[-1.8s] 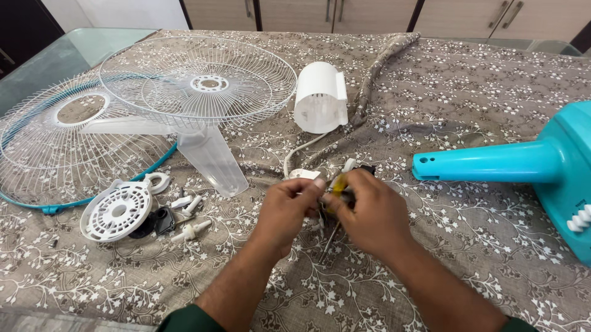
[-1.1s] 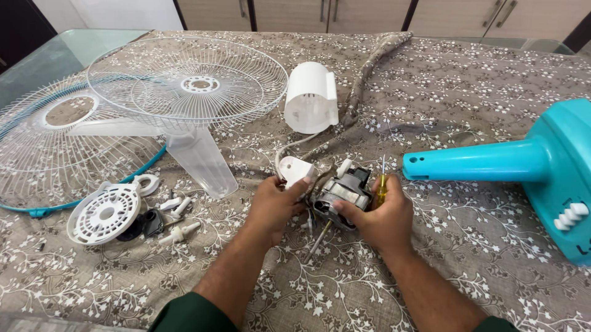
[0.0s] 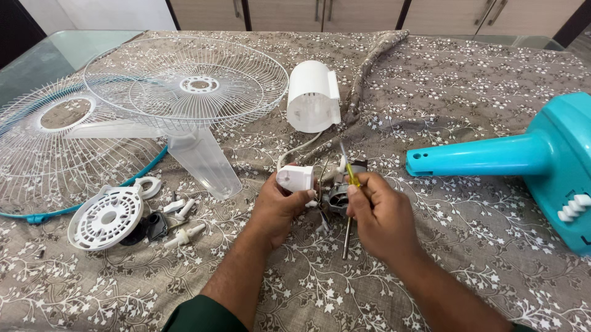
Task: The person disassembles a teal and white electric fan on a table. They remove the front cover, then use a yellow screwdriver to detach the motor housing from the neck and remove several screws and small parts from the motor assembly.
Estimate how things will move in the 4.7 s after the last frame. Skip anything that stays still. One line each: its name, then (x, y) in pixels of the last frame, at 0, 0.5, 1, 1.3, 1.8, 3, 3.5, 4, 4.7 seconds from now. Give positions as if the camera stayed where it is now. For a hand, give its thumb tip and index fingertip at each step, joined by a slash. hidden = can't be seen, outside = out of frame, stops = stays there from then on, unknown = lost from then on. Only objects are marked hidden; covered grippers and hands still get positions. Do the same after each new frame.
yellow screwdriver: (351, 173) (356, 187) (355, 223) (384, 188) (371, 174) (347, 214) (346, 213) stops
metal fan motor: (344, 194) (344, 194) (348, 191) (355, 183) (344, 176) (348, 184) stops
left hand: (308, 193)/(297, 171) (311, 204)/(296, 163) (312, 189)/(305, 172) (312, 188)/(306, 166) (304, 176)/(297, 166) (303, 185)/(289, 163) (303, 186)/(289, 163) (303, 184)/(289, 161) (306, 181)/(297, 164)
right hand: (353, 190)/(347, 182) (356, 195)/(358, 197) (337, 235)/(358, 210) (343, 192)/(364, 169) (340, 187)/(369, 175) (354, 225)/(356, 221) (357, 220)/(358, 220) (358, 219)/(361, 220) (353, 215)/(364, 220)

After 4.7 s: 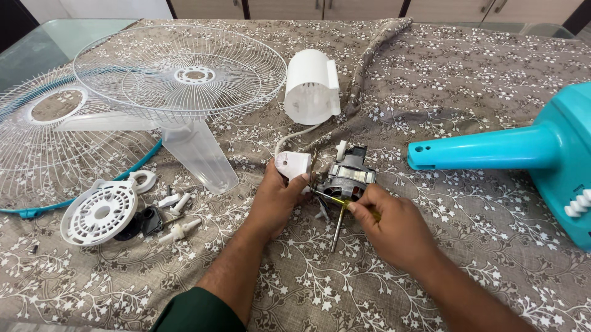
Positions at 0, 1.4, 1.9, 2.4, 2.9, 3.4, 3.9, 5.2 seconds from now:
left hand: (305, 175)/(296, 157) (302, 176)/(292, 157) (302, 175)/(292, 156) (301, 175)/(290, 154) (301, 175)/(289, 153) (300, 174)/(287, 152) (300, 176)/(289, 154) (301, 193)/(308, 177)
right hand: (353, 209)/(365, 215) (359, 204)/(373, 203) (366, 198)/(375, 199) (364, 202)/(367, 206) (359, 203)/(371, 195) (348, 210)/(365, 193) (337, 213)/(348, 200) (333, 210)/(340, 198)

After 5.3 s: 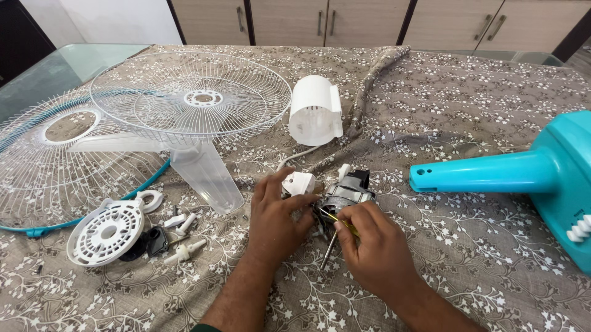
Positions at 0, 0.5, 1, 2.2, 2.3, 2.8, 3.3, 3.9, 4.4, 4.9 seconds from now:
yellow screwdriver: (342, 222) (378, 170) (379, 188) (375, 188) (374, 187) (390, 192) (389, 192) (390, 195) stops
flat brass link strip: (317, 187) (317, 187) hidden (233, 210) (246, 208) (246, 208) (246, 208) (245, 204) (254, 195) (253, 194)
left hand: (308, 215)/(314, 199) (311, 209)/(309, 201) (312, 205)/(307, 201) (224, 213)/(223, 208) (237, 225)/(237, 219) (232, 228)/(234, 220) (226, 228)/(232, 211) (242, 227)/(237, 220) (236, 211)/(231, 200) (229, 193)/(225, 190)
right hand: (339, 226)/(343, 220) (393, 175)/(395, 175) (388, 182)/(393, 181) (377, 188)/(383, 187) stops

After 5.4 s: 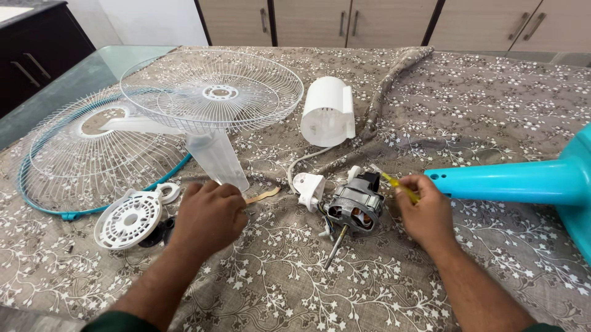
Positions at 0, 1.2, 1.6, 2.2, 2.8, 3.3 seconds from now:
yellow screwdriver: (397, 184) (131, 204) (136, 203) (189, 193) stops
left hand: (243, 210)/(239, 207) (124, 221)/(114, 213) (132, 221)/(123, 213) (182, 207)/(175, 207) (270, 204)/(261, 190) (317, 201)/(311, 180)
right hand: (398, 193)/(402, 187) (257, 305)/(255, 265) (249, 307)/(250, 263) (253, 310)/(255, 265) (299, 273)/(301, 241) (356, 221)/(396, 175)

